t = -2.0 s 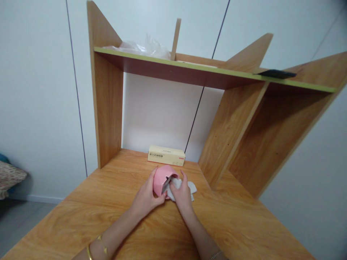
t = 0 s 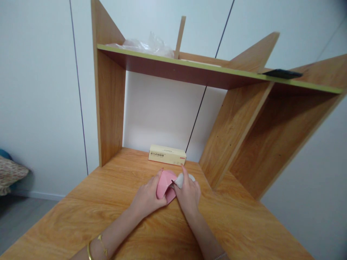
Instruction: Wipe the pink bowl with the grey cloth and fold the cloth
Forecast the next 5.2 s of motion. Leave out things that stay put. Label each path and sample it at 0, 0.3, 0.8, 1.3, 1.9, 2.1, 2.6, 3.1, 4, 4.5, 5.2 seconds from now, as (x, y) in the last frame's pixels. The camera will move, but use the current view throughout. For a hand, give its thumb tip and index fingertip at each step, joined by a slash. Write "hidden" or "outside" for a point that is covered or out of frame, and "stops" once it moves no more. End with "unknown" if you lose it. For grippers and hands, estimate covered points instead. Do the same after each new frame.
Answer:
left hand: (166, 197)/(164, 171) (165, 197)/(164, 171) (163, 198)/(164, 172) (168, 191)/(156, 166) (166, 195)/(160, 175) (165, 198)/(160, 176) (165, 195)/(160, 175) (166, 195)/(160, 177) (166, 194)/(158, 178) (166, 196)/(158, 180) (166, 196)/(157, 185)

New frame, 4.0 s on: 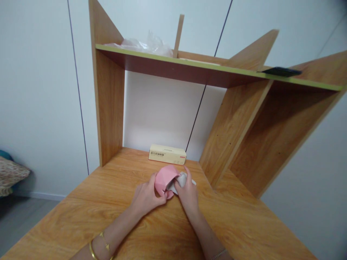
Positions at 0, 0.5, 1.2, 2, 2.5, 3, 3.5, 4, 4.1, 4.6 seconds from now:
grey cloth: (181, 182) (181, 182) (180, 181) (179, 184) (185, 186) (184, 183) (177, 188) (180, 183) stops
left hand: (167, 193)/(158, 177) (166, 195)/(159, 179) (167, 194)/(157, 184) (165, 193)/(159, 171) (166, 196)/(161, 172) (171, 197)/(164, 172) (165, 188)/(156, 169) (166, 194)/(162, 173) stops
right hand: (176, 179)/(183, 168) (173, 183)/(181, 170) (175, 182)/(180, 165) (175, 182)/(183, 168) (172, 185)/(182, 170) (175, 183)/(182, 166) stops

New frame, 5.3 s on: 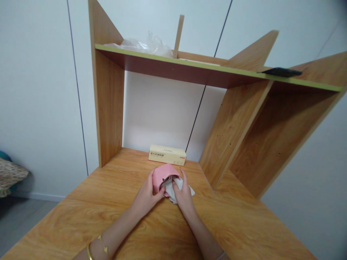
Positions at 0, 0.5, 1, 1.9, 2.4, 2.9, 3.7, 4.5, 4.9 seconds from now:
pink bowl: (165, 178) (166, 184) (165, 187) (169, 182) (165, 179) (186, 180) (191, 181) stops
grey cloth: (176, 187) (180, 183) (180, 179) (151, 197) (151, 197) (151, 197) (151, 197) (154, 196) (168, 192)
left hand: (164, 189)/(157, 170) (167, 195)/(161, 175) (158, 185)/(158, 176) (159, 178)/(161, 181) unknown
right hand: (175, 182)/(181, 169) (177, 181)/(185, 167) (182, 175)/(188, 168) unknown

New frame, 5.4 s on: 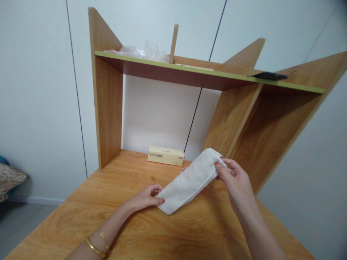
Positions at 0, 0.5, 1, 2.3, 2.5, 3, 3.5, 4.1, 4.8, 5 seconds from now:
grey cloth: (191, 181) (180, 201) (181, 204) (156, 195) (160, 196) (165, 199) (196, 202) stops
left hand: (165, 203)/(163, 198) (152, 190)/(154, 182) (171, 212)/(179, 209) (144, 177)/(149, 180) (147, 179)/(153, 185) (148, 180)/(150, 186) (152, 183)/(154, 190) (154, 183)/(157, 183) (156, 185)/(160, 182) (157, 186)/(161, 183)
right hand: (215, 163)/(217, 163) (210, 203)/(212, 207) (210, 209)/(214, 220) (162, 181)/(161, 185) (176, 182)/(178, 189) (179, 199)/(187, 210) (210, 202)/(210, 205) (152, 200)/(148, 183) (153, 203)/(148, 186) (152, 203)/(147, 186)

